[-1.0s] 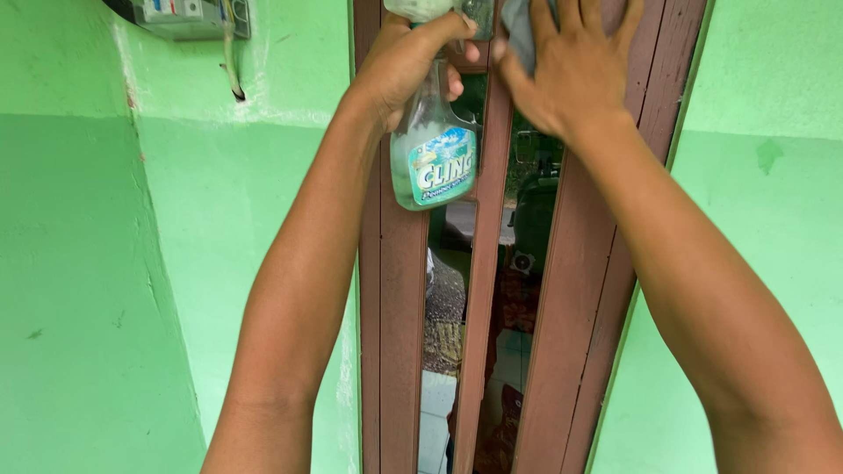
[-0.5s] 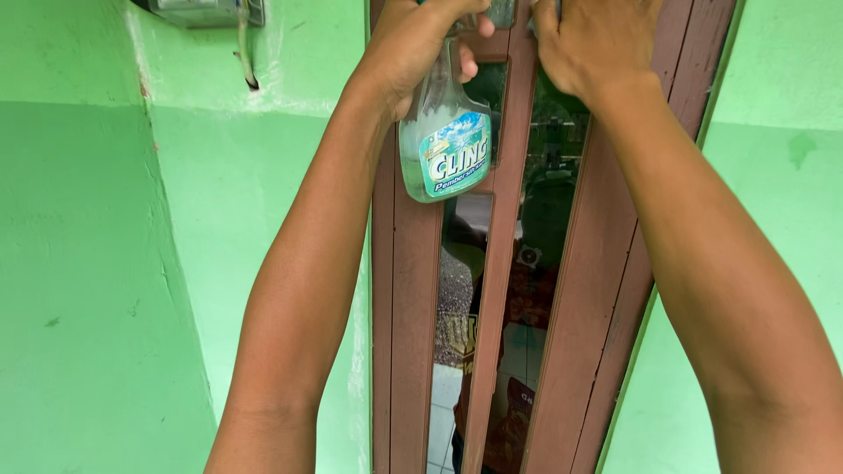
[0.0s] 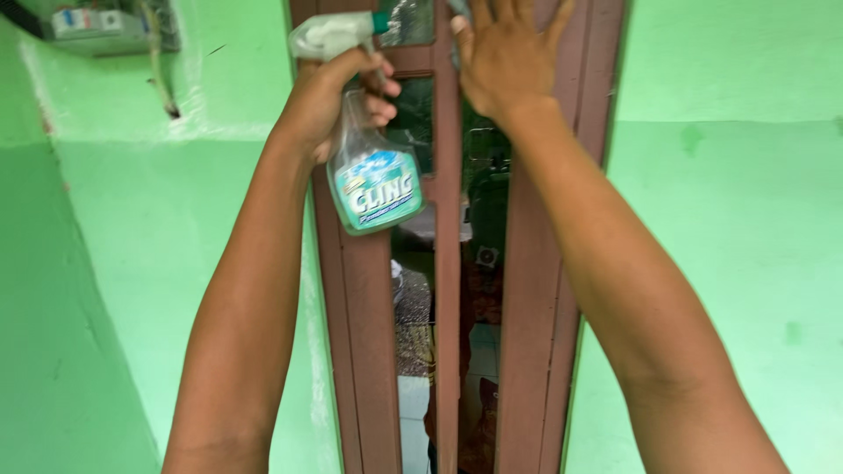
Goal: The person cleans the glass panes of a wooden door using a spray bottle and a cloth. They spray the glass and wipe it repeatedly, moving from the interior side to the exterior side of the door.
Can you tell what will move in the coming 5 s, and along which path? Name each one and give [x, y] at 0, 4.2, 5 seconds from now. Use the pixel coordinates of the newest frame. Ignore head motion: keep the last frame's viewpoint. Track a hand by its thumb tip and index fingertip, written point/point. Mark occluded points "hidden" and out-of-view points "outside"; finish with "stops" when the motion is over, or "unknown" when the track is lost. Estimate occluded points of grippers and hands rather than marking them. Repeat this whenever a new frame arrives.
clear Cling spray bottle: [366, 147] [383, 256] [436, 380]
gray cloth: [461, 20] [496, 148] [443, 247]
left hand: [373, 56]/[384, 67] [389, 179]/[411, 157] [451, 299]/[457, 288]
right hand: [464, 23]/outside [503, 105]/[490, 101] [448, 376]/[466, 310]

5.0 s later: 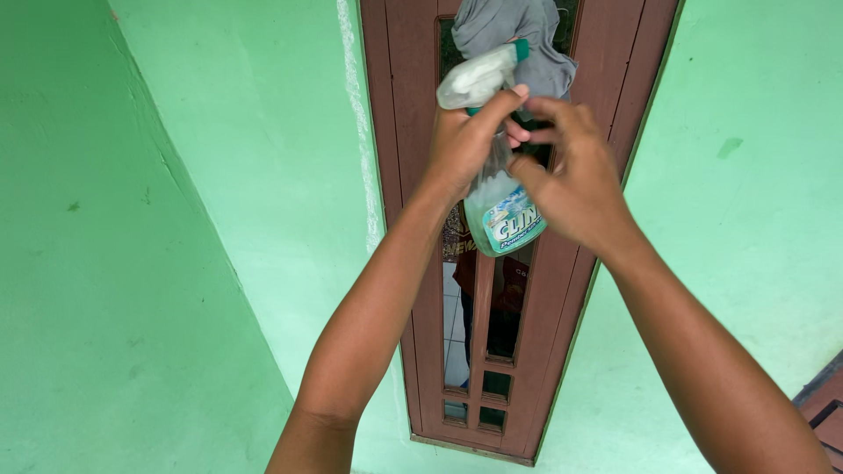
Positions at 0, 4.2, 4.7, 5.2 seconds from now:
clear Cling spray bottle: [498, 178] outside outside outside
gray cloth: [516, 33] hidden hidden outside
right hand: [514, 164]/[536, 98] outside outside outside

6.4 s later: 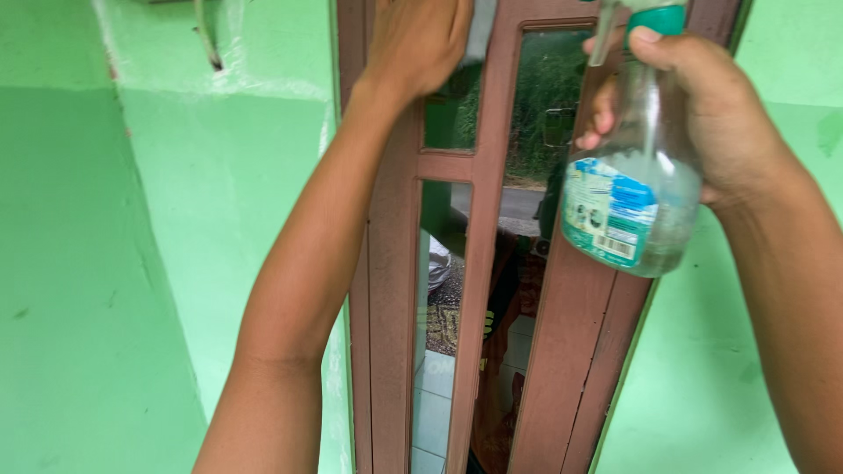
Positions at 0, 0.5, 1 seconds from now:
gray cloth: hidden [467, 40] [487, 43]
right hand: [628, 40]/[580, 53] [643, 46]/[590, 58] [667, 32]/[626, 55]

